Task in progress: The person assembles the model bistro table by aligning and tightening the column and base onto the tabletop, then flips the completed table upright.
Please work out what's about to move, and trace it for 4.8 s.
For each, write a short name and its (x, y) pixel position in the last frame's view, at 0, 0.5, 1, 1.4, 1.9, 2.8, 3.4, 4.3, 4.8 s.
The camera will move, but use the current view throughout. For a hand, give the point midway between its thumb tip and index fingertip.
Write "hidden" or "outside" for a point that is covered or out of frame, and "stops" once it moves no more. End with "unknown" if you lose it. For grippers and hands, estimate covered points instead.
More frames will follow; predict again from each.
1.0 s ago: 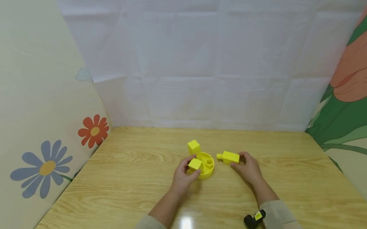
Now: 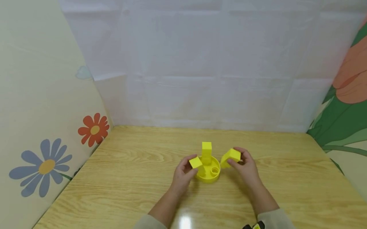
yellow square leg with threaded tip: (231, 158) (223, 160) (220, 162) (219, 163) (219, 164) (217, 167) (214, 166) (212, 164) (214, 162)
right hand: (218, 152) (212, 153) (207, 157) (205, 159) (207, 158) (207, 161) (202, 164) (201, 159) (199, 155)

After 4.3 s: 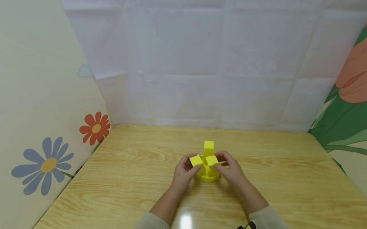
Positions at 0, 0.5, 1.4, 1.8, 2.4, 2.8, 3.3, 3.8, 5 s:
yellow round tabletop with two legs: (206, 167) (207, 167) (207, 167) (207, 167) (207, 167) (207, 167) (208, 167) (208, 166) (206, 157)
yellow square leg with threaded tip: (213, 163) (215, 161) (219, 162) (219, 164) (220, 165) (220, 165) (220, 165) (220, 165) (222, 160)
right hand: (202, 158) (201, 154) (207, 155) (210, 158) (209, 161) (208, 160) (208, 160) (205, 162) (208, 158)

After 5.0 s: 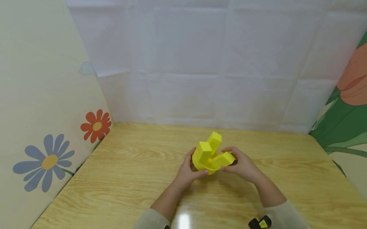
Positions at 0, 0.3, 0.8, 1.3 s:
yellow square leg with threaded tip: (223, 160) (225, 160) (223, 163) (216, 166)
left hand: (189, 157) (190, 156) (190, 155) (190, 149)
right hand: (209, 158) (211, 157) (209, 159) (217, 146)

